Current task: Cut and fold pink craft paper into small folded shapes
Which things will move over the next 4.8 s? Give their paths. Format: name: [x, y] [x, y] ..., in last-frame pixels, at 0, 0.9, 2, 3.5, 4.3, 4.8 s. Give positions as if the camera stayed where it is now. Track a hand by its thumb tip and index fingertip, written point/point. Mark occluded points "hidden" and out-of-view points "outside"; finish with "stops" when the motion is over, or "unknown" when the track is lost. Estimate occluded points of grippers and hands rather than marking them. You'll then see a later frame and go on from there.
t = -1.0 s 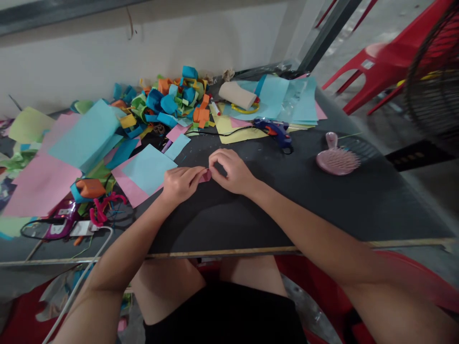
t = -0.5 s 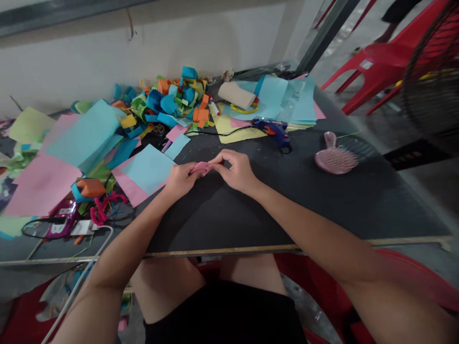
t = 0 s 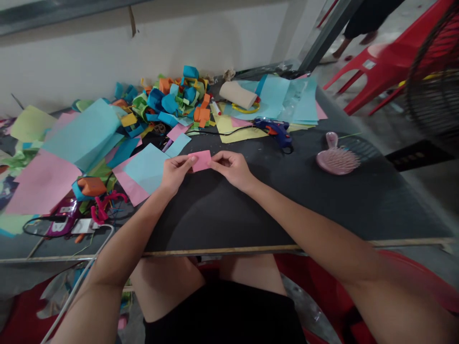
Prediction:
folded pink craft paper: [201, 161] [200, 170] [206, 166] [207, 165] [208, 167] [208, 170]
left hand: [197, 157]/[197, 164] [198, 160]/[199, 160] [201, 164]/[198, 177] [202, 171]/[200, 173] [202, 169]/[204, 169] [203, 173]/[208, 172]

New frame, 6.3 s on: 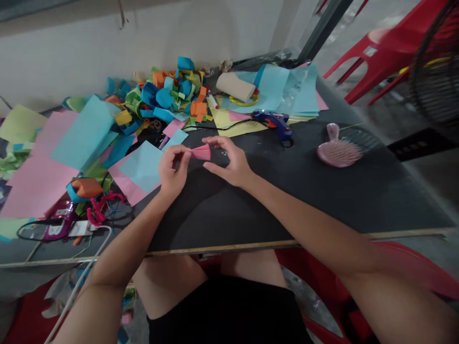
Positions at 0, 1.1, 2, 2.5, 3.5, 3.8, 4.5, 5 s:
folded pink craft paper: [200, 152] [208, 169] [204, 152] [209, 167] [193, 149] [200, 148] [203, 150] [198, 148]
left hand: [188, 153]/[188, 152] [204, 166]/[209, 167] [200, 159]/[198, 150] [204, 166]/[208, 167] [181, 146]/[182, 147] [189, 153]/[192, 147] [202, 165]/[200, 149] [185, 148]/[189, 154]
right hand: [209, 162]/[209, 149] [213, 166]/[215, 167] [212, 154]/[208, 155] [212, 167]/[213, 168] [216, 153]/[216, 152] [208, 155]/[209, 162] [210, 153]/[208, 150] [212, 150]/[213, 155]

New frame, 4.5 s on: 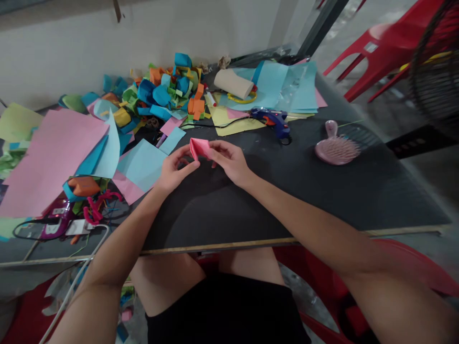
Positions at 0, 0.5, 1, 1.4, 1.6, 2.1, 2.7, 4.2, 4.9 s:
folded pink craft paper: [200, 148] [195, 147] [198, 145] [201, 148] [203, 146] [203, 151] [203, 153] [205, 154] [213, 150]
left hand: [198, 164]/[197, 148] [182, 147]/[186, 153] [185, 153]/[187, 155] [177, 155]/[187, 161] [181, 159]/[192, 159] [188, 151]/[179, 133] [190, 151]/[190, 161] [208, 170]/[202, 154] [204, 180]/[204, 182]
right hand: [207, 152]/[205, 149] [209, 148]/[210, 153] [208, 149]/[217, 155] [217, 139]/[218, 146] [219, 139]/[218, 143] [218, 140]/[218, 145] [219, 139]/[217, 145] [207, 150]/[204, 152] [218, 140]/[218, 142]

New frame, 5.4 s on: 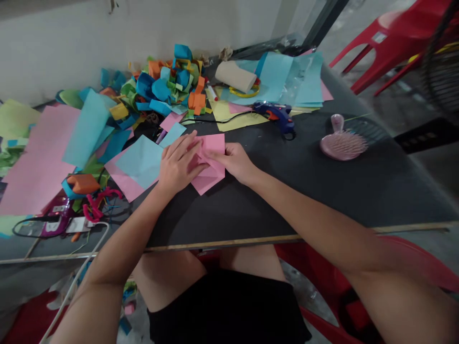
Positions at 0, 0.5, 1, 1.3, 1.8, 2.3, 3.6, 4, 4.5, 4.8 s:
folded pink craft paper: [206, 161] [204, 166] [197, 169] [191, 162] [196, 161] [201, 161] [199, 156] [204, 155] stops
left hand: [207, 165]/[202, 143] [194, 152]/[195, 151] [178, 139]/[178, 145] [166, 137]/[166, 143] [172, 161]/[175, 158] [185, 164]/[187, 164] [195, 173]/[196, 173] [195, 166]/[193, 171] [194, 164]/[189, 168] [190, 161]/[189, 165]
right hand: [203, 153]/[204, 156] [200, 161]/[213, 167] [196, 170]/[220, 171] [205, 170]/[211, 170] [213, 156]/[199, 154] [220, 160]/[209, 168] [213, 169]/[209, 170] [215, 160]/[218, 165] [215, 159]/[225, 164] [216, 157]/[225, 163]

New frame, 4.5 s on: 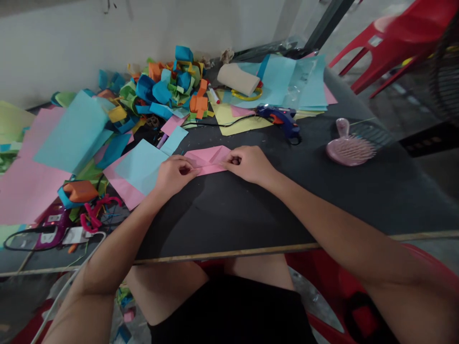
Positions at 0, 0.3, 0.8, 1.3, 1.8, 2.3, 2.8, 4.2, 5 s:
folded pink craft paper: [209, 160] [208, 160] [208, 159] [208, 159] [207, 160] [205, 160] [202, 163] [215, 183] [207, 186]
left hand: [197, 169]/[192, 173] [193, 166]/[191, 171] [196, 166]/[192, 171] [192, 167]/[193, 163] [193, 169]/[197, 170] [208, 187]/[197, 166] [211, 189]/[190, 168] [207, 179]/[210, 177] [202, 176]/[210, 178]
right hand: [219, 164]/[229, 169] [219, 162]/[229, 168] [220, 161]/[229, 167] [222, 162]/[230, 167] [222, 162]/[227, 164] [222, 163]/[227, 163] [214, 170]/[205, 165] [245, 179]/[229, 174] [229, 197]/[219, 190]

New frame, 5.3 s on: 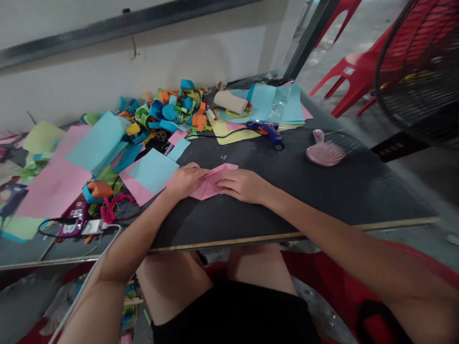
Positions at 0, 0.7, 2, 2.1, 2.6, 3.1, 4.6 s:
folded pink craft paper: [213, 183] [211, 168] stops
left hand: [204, 177]/[210, 174] [208, 180]/[211, 175] [204, 168]/[206, 168] [205, 168]/[206, 168] [211, 182]/[202, 167] [208, 182]/[210, 168] [207, 170]/[209, 168]
right hand: [220, 190]/[215, 188] [218, 172]/[213, 173] [217, 162]/[212, 163] [217, 163]/[213, 163] [218, 163]/[213, 163] stops

